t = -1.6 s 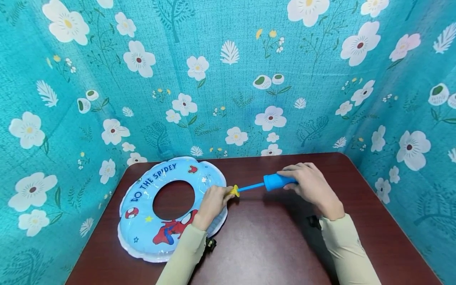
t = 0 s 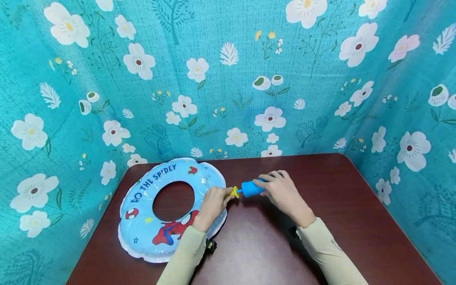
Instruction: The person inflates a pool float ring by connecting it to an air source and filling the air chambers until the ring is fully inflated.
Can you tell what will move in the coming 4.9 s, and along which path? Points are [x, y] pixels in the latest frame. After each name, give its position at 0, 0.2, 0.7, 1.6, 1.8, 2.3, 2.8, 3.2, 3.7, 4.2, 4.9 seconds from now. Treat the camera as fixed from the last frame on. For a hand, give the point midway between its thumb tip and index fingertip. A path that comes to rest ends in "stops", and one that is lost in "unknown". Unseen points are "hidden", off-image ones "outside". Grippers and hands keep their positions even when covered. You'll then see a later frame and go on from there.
blue hand pump with yellow nozzle: [256, 188] [250, 190] [268, 183] [253, 189] [259, 186] [265, 182] [254, 187] [271, 179] [254, 187] [262, 183] [251, 188]
right hand: [262, 188] [256, 190] [277, 182] [258, 188] [266, 184] [272, 180] [261, 186] [281, 178] [260, 187] [272, 182] [257, 188]

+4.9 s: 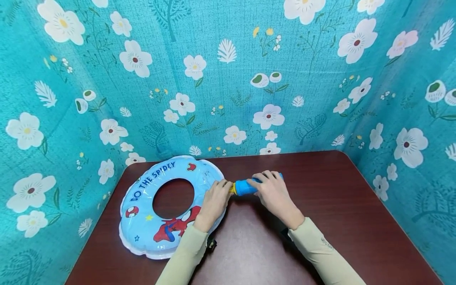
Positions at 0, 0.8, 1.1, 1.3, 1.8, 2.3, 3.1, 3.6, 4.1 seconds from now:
blue hand pump with yellow nozzle: [250, 186] [255, 185] [250, 186] [260, 182] [257, 184] [257, 186] [252, 186] [270, 179] [254, 184]
right hand: [255, 186] [261, 185] [257, 186] [268, 182] [263, 184] [264, 184] [259, 185] [279, 179] [260, 184]

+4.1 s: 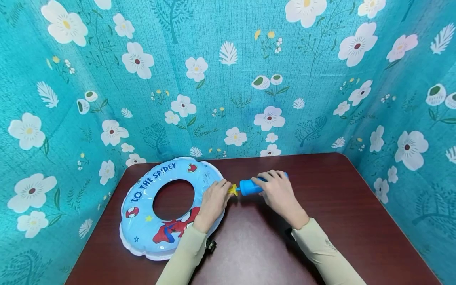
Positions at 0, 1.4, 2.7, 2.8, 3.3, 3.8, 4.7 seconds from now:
blue hand pump with yellow nozzle: [254, 186] [252, 189] [255, 186] [260, 184] [263, 182] [252, 187] [252, 187]
right hand: [261, 185] [259, 189] [262, 185] [268, 182] [272, 180] [259, 186] [258, 187]

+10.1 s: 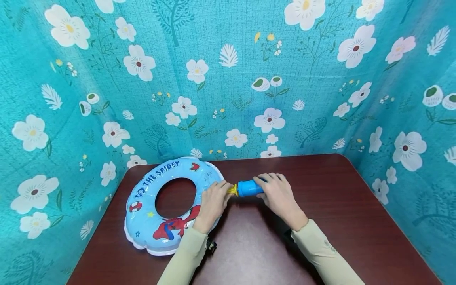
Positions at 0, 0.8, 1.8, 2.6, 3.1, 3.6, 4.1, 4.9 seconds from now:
blue hand pump with yellow nozzle: [252, 188] [251, 189] [251, 188] [269, 181] [250, 188] [272, 180] [267, 181] [265, 181]
right hand: [260, 187] [257, 188] [258, 187] [277, 180] [257, 187] [281, 179] [276, 179] [274, 181]

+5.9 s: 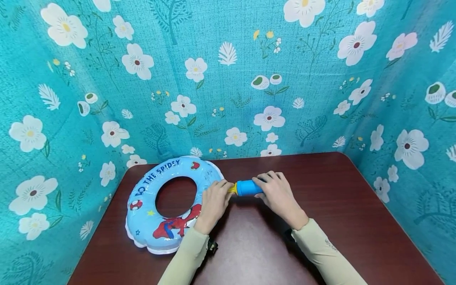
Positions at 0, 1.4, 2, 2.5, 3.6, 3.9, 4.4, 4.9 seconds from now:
blue hand pump with yellow nozzle: [251, 188] [256, 185] [269, 179] [250, 185] [258, 182] [252, 185] [276, 177] [258, 184]
right hand: [258, 187] [264, 184] [280, 178] [258, 185] [267, 181] [260, 184] [287, 177] [266, 184]

